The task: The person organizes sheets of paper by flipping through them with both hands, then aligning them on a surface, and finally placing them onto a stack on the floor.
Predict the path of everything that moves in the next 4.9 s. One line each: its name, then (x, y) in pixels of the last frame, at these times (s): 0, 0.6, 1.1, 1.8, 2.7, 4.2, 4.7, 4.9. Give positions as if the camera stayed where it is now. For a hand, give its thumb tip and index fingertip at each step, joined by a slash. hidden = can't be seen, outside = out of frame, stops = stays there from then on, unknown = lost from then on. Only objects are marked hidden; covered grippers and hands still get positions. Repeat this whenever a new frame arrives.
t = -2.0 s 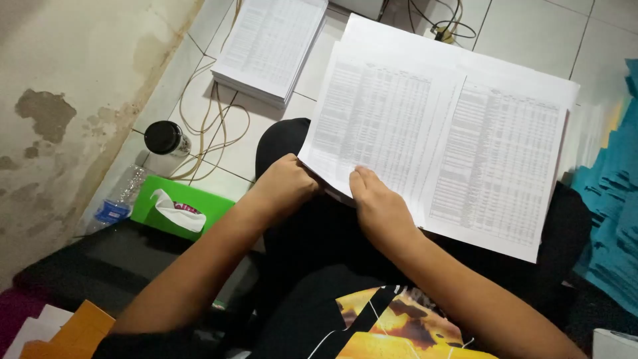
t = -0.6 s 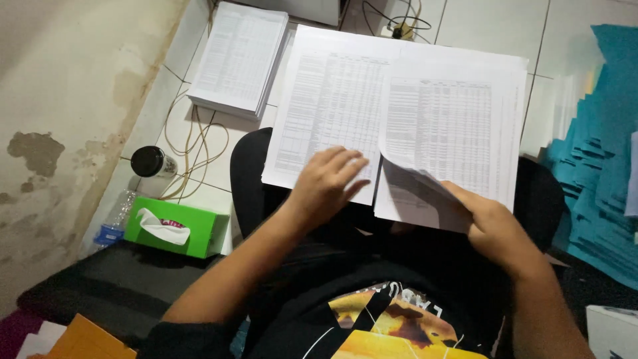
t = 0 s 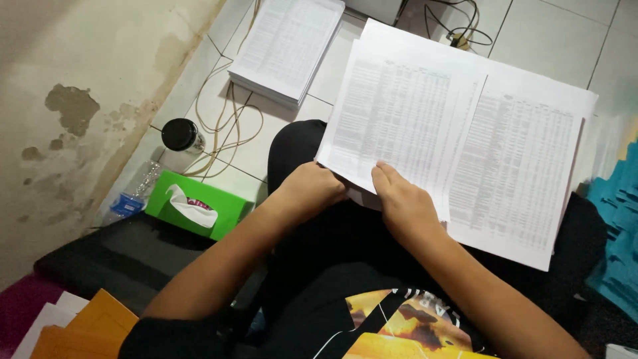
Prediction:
bundle of printed paper sheets: (399, 130) (577, 115) (532, 165) (522, 177) (423, 124) hidden (533, 167) (529, 170)
left hand: (341, 194)/(335, 192) (458, 228)/(466, 212) (481, 226)/(504, 212) (476, 234)/(470, 234) (359, 179)/(350, 180) (489, 280)/(499, 253) (468, 251)/(474, 223) (468, 241)/(467, 232)
right hand: (379, 188)/(376, 172) outside (498, 234)/(500, 210) (489, 245)/(488, 216) (361, 194)/(380, 161) outside (513, 235)/(510, 215) (508, 238)/(502, 215)

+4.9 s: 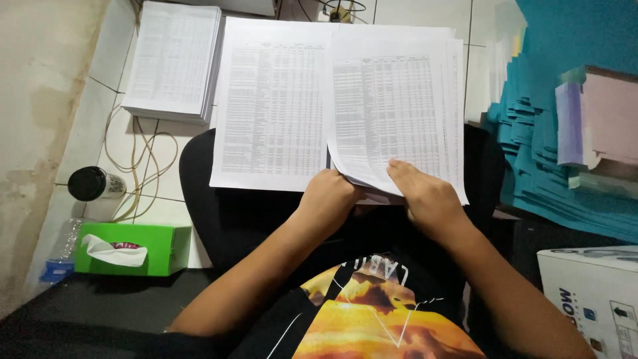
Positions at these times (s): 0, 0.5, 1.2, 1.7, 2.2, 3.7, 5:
bundle of printed paper sheets: (395, 120) (387, 93) (259, 94) (421, 90) (394, 118) (265, 109) (387, 123)
left hand: (366, 202)/(362, 194) (263, 183)/(251, 156) (229, 153)/(232, 148) (357, 209)/(349, 190) (363, 200)/(372, 188) (237, 187)/(218, 185) (353, 205)/(346, 201)
right hand: (398, 188)/(388, 168) (409, 143)/(418, 153) (286, 161)/(272, 148) (436, 138)/(422, 120) (388, 193)/(383, 170) (273, 167)/(260, 152) (381, 202)/(378, 174)

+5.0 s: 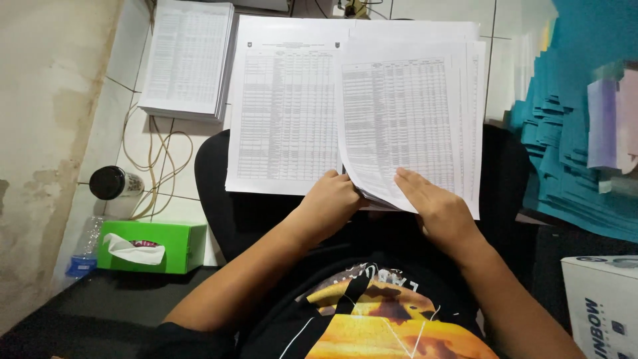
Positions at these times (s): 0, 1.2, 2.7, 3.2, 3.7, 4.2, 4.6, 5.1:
bundle of printed paper sheets: (407, 125) (283, 103) (293, 53) (284, 110) (506, 55) (419, 114) (409, 124) (288, 78)
left hand: (370, 208)/(363, 204) (240, 166)/(243, 157) (265, 193)/(258, 173) (243, 176)/(240, 180) (376, 207)/(378, 170) (379, 197)/(380, 200) (364, 189)/(368, 183) (261, 188)/(251, 174)
right hand: (399, 206)/(396, 178) (298, 165)/(285, 145) (315, 124)/(300, 102) (275, 178)/(279, 153) (509, 116)/(527, 101) (402, 197)/(398, 175) (414, 192)/(401, 173) (292, 141)/(279, 128)

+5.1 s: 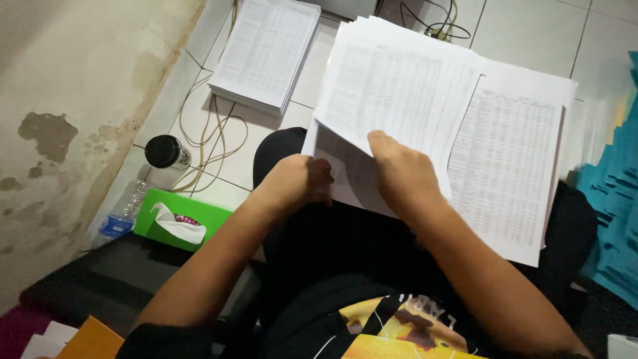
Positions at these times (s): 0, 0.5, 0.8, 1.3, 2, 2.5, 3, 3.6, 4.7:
bundle of printed paper sheets: (399, 100) (385, 119) (593, 103) (507, 166) (413, 96) (387, 110) (457, 160) (515, 144) (496, 136)
left hand: (332, 198)/(326, 182) (341, 162)/(348, 161) (444, 232)/(446, 211) (431, 232)/(430, 234) (335, 196)/(331, 180) (338, 132)/(321, 116) (382, 132)/(369, 112) (404, 132)/(373, 88) (377, 119)/(405, 101)
right hand: (384, 160)/(373, 145) (386, 169)/(377, 166) (590, 128)/(605, 128) (490, 239)/(479, 213) (406, 150)/(398, 127) (388, 170)/(384, 145) (528, 173)/(533, 159) (586, 187)/outside (591, 177)/(627, 153)

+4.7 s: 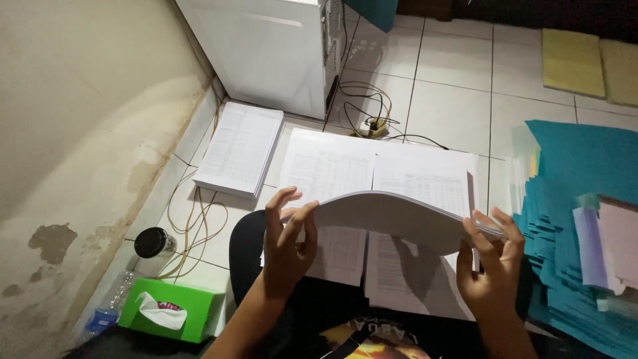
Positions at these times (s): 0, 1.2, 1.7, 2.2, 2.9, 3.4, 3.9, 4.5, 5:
bundle of printed paper sheets: (387, 219) (395, 212) (389, 214) (338, 220) (410, 220) (406, 205) (390, 197) (401, 185) (400, 193)
left hand: (303, 215)/(315, 204) (307, 210)/(305, 196) (294, 211)/(279, 200) (312, 240)/(321, 230) (341, 206)/(336, 176) (334, 205)/(325, 192) (329, 205)/(324, 186) (317, 196)/(314, 187) (325, 199)/(323, 195)
right hand: (468, 240)/(474, 224) (475, 226)/(474, 216) (454, 231)/(458, 229) (375, 328)/(368, 300) (455, 215)/(461, 207) (434, 222)/(437, 216) (423, 219)/(427, 208) (443, 212)/(440, 193) (412, 223)/(409, 218)

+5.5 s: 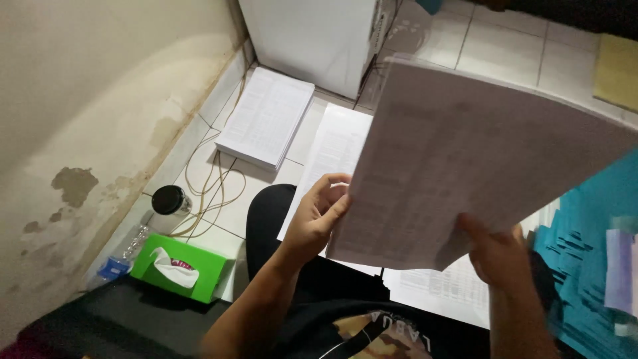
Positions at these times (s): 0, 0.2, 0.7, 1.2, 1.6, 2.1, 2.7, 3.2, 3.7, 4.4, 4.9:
bundle of printed paper sheets: (469, 165) (493, 137) (316, 89) (255, 99) (269, 114) stops
thin bunch of printed paper sheets: (444, 289) (444, 289) (444, 289) (444, 289) (444, 289) (444, 289) (444, 289) (444, 289) (444, 289) (450, 245) (364, 187)
left hand: (348, 197)/(357, 186) (307, 243)/(354, 194) (269, 159)/(272, 152) (245, 140)/(242, 146) (253, 145)/(241, 151) (250, 144)/(238, 152) (265, 155)/(263, 151) (407, 356)/(396, 345) (402, 298)/(401, 288) (321, 250)/(320, 225) (307, 245)/(306, 242)
right hand: (464, 213)/(484, 204) (465, 205)/(477, 188) (383, 156)/(371, 143) (364, 173)/(368, 177) (365, 173)/(368, 178) (366, 172)/(369, 177) (366, 172)/(369, 176) (434, 293)/(434, 274) (440, 312)/(442, 290) (465, 307)/(442, 276) (344, 230)/(339, 213)

